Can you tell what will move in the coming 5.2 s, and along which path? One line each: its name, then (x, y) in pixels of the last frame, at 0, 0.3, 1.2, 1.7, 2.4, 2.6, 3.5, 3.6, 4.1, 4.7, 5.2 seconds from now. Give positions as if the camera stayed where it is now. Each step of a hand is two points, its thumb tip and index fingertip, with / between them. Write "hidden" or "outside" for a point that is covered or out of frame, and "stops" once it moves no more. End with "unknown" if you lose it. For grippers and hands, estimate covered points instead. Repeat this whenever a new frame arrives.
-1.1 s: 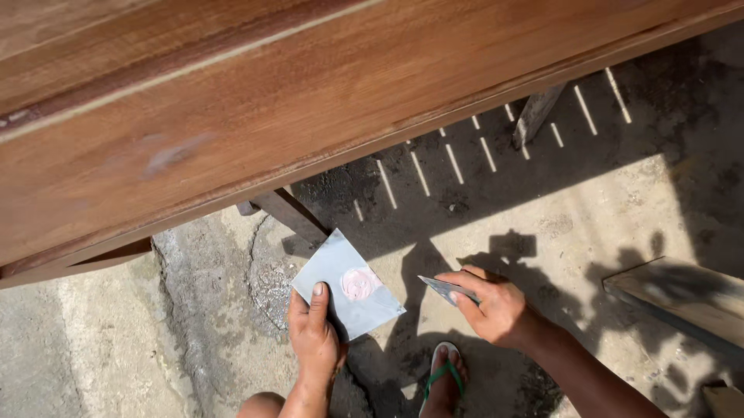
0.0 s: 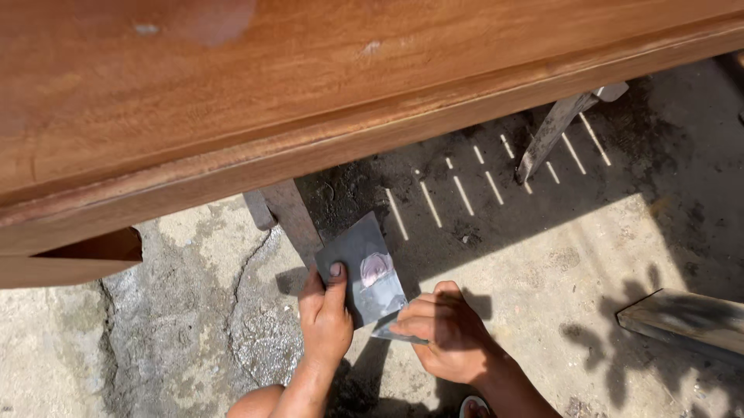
metal scraper plate with pink putty blob: (360, 273) (353, 265) (340, 270) (332, 262) (331, 265) (326, 267) (317, 266) (314, 266) (313, 264) (308, 265) (317, 257)
plain metal putty scraper: (399, 330) (546, 203) (431, 80) outside (323, 178) outside outside (436, 64) (354, 158) (525, 93) (412, 63)
left hand: (339, 265)/(350, 257) (326, 257)/(329, 248) (312, 261)/(321, 250) (303, 257)/(313, 248) (300, 258)/(308, 249) (296, 261)/(306, 249) (287, 260)/(298, 250) (284, 261)/(295, 251) (282, 260)/(294, 250) (278, 260)/(289, 249) (288, 254)/(298, 244)
right hand: (412, 322)/(397, 321) (524, 216)/(529, 210) (374, 120)/(372, 96) (637, 72)/outside (368, 196)/(334, 145) (646, 45)/outside outside (438, 72)/outside (309, 180)/(324, 142) (477, 116)/(465, 109) (357, 131)/(352, 136)

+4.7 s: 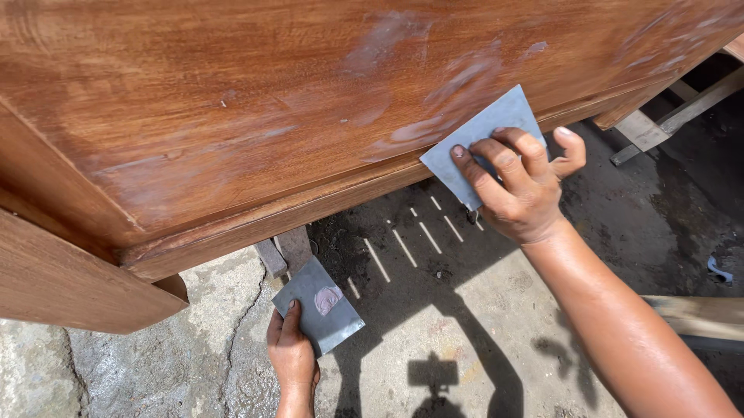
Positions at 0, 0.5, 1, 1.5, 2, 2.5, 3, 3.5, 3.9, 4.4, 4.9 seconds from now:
metal scraper plate with pink putty blob: (317, 307) (323, 299) (326, 299) (323, 301) (326, 302) (353, 298) (334, 293) (337, 296) (329, 296) (357, 300) (415, 350)
plain metal putty scraper: (488, 145) (440, 131) (528, 132) (404, 141) (489, 136) (477, 263) (402, 328) (477, 139) (420, 150) (438, 292) (470, 300)
left hand: (292, 304)/(297, 295) (298, 299)/(303, 291) (302, 297)/(307, 289) (299, 299)/(304, 289) (301, 299)/(306, 290) (323, 298)/(324, 281) (308, 301)/(310, 287) (309, 293)/(311, 275) (301, 297)/(304, 280) (329, 300)/(330, 282) (388, 320)/(393, 304)
right hand: (463, 160)/(456, 156) (410, 168)/(405, 171) (498, 160)/(486, 153) (378, 191)/(368, 177) (470, 172)/(448, 158) (473, 275)/(470, 246) (405, 337)/(383, 313) (423, 206)/(425, 168) (398, 190)/(391, 166) (437, 306)/(435, 275) (468, 264)/(450, 246)

